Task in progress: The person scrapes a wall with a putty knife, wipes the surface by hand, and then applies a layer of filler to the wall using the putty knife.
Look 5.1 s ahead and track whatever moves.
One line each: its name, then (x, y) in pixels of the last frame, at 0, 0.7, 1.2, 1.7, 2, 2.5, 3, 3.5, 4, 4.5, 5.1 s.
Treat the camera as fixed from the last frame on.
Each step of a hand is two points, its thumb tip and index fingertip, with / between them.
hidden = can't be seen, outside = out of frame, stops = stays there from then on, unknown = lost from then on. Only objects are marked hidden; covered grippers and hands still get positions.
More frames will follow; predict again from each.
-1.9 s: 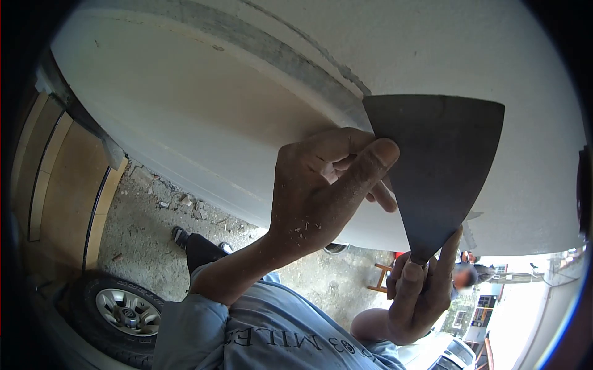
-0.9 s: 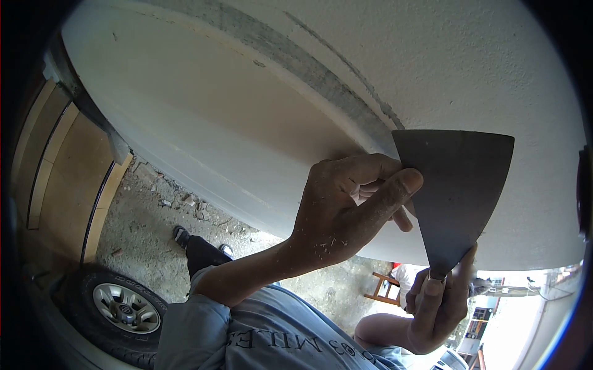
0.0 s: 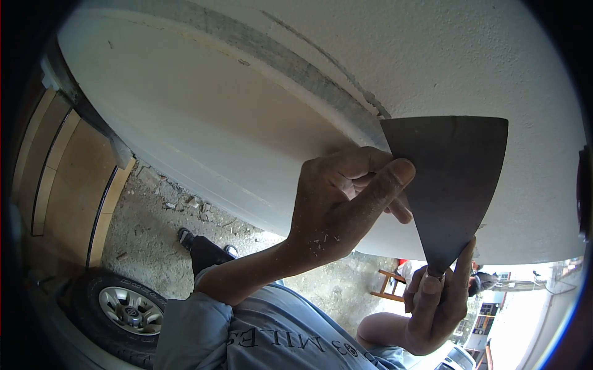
metal putty knife with wooden handle: (447, 196) (437, 179) (438, 179) (434, 173) (433, 174) (441, 197) (447, 192) (447, 195) (448, 194) (441, 182) (445, 191)
left hand: (408, 166)/(405, 174) (390, 151)/(397, 165) (385, 147)/(394, 160) (376, 140)/(389, 158) (384, 135)/(390, 168) (399, 165)/(391, 182) (404, 159)/(400, 186) (403, 157)/(399, 192) (404, 153)/(398, 189) (399, 147)/(396, 185) (399, 145)/(394, 180)
right hand: (429, 276)/(455, 233) (423, 266)/(445, 222) (428, 267)/(451, 223) (422, 266)/(448, 220) (425, 265)/(450, 220) (429, 287)/(459, 239) (445, 278)/(467, 235) (449, 277)/(477, 231) (452, 280)/(481, 232) (445, 282)/(478, 231) (445, 288)/(480, 238)

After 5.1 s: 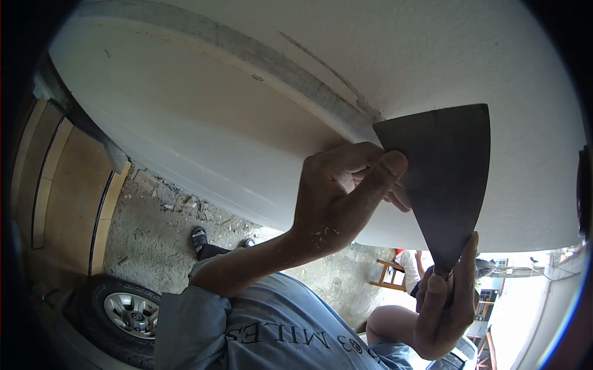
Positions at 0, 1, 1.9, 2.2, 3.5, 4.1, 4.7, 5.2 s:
metal putty knife with wooden handle: (440, 191) (434, 178) (431, 172) (431, 174) (422, 165) (419, 167) (416, 169) (414, 161)
left hand: (402, 157)/(396, 182) (401, 148)/(396, 177) (387, 142)/(392, 172) (383, 135)/(389, 168) (360, 121)/(375, 151) (362, 124)/(372, 159) (362, 123)/(373, 159) (357, 120)/(370, 150)
right hand: (443, 274)/(472, 229) (443, 269)/(469, 220) (443, 264)/(471, 216) (437, 262)/(465, 212) (425, 255)/(456, 205) (425, 257)/(457, 209) (423, 264)/(455, 212) (417, 254)/(442, 207)

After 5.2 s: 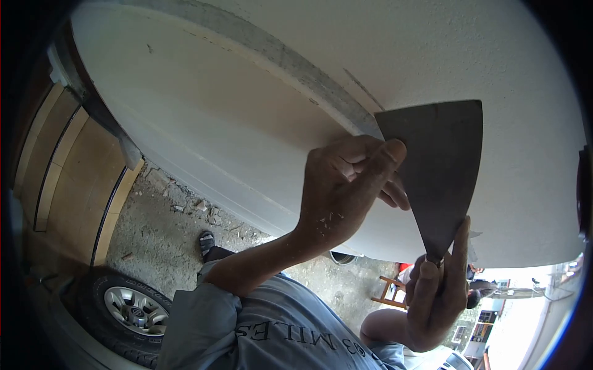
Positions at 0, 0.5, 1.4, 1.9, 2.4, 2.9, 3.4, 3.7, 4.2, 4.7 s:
metal putty knife with wooden handle: (434, 183) (502, 211) (486, 236) (452, 225) (449, 221) (446, 221) (434, 208) (497, 245) (434, 240) (415, 229)
left hand: (396, 149)/(400, 172) (293, 130)/(291, 77) (412, 267)/(414, 257) (437, 211)/(428, 213) (430, 199)/(423, 208) (430, 197)/(422, 208) (415, 192)/(415, 200) (416, 204)/(434, 172) (430, 223)/(419, 212) (426, 203)/(411, 200)
right hand: (431, 261)/(453, 222) (482, 271)/(501, 233) (462, 279)/(486, 250) (444, 272)/(461, 241) (442, 272)/(457, 243) (432, 275)/(453, 248) (418, 264)/(437, 237) (470, 288)/(490, 263) (409, 280)/(425, 246) (379, 269)/(374, 247)

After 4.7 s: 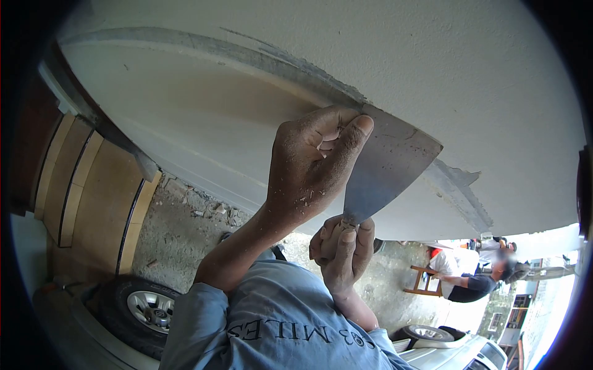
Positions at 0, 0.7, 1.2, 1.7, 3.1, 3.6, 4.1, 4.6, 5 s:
metal putty knife with wooden handle: (382, 176) (377, 168) (382, 167) (383, 168) (388, 175) (438, 237) (443, 240) (442, 234) (433, 230)
left hand: (367, 129)/(363, 137) (369, 120)/(366, 131) (372, 126)/(363, 144) (377, 126)/(361, 143) (365, 137)/(359, 145) (401, 214)/(419, 156) (421, 208)/(436, 168) unknown
right hand: (353, 233)/(345, 208) (344, 227)/(330, 209) (349, 224)/(326, 215) (347, 225)/(327, 215) (348, 235)/(337, 215) (404, 264)/(401, 244) (418, 268)/(407, 254) (414, 265)/(410, 250) (399, 266)/(391, 248)

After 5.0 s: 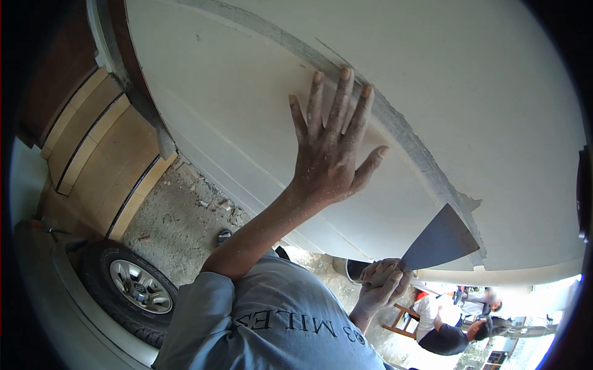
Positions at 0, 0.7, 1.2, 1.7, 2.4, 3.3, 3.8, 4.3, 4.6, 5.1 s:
metal putty knife with wooden handle: (436, 246) (431, 192) (432, 184) (371, 210) (438, 129) (488, 154) (447, 143) (423, 104) (431, 111) (418, 108)
left hand: (384, 151)/(363, 90) (363, 129)/(364, 88) (360, 136)/(361, 111) (361, 178)/(353, 169) (322, 113)/(289, 74) (331, 116)/(318, 79) unknown
right hand: (403, 273)/(397, 258) (403, 235)/(397, 224) (404, 231)/(403, 215) (454, 285)/(438, 228) (422, 121)/(463, 105) (491, 147)/(500, 128) (434, 147)/(443, 116) (416, 120)/(424, 87) (416, 114)/(425, 84) (414, 108)/(423, 82)

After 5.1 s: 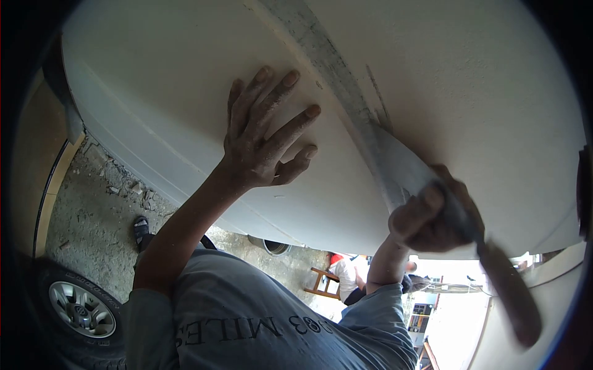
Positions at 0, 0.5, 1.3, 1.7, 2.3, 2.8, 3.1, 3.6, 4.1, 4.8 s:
metal putty knife with wooden handle: (443, 199) (447, 187) (444, 192) (455, 194) (465, 193) (456, 189) (459, 177) (461, 176) (462, 174) (470, 174)
right hand: (439, 196)/(455, 176) (438, 193)/(452, 172) (426, 192)/(439, 163) (444, 191)/(456, 164) (455, 184)/(465, 165) (462, 180)/(468, 165) (465, 178)/(469, 167) (470, 179)/(470, 168) (472, 177)/(470, 167) (474, 172)/(471, 163)

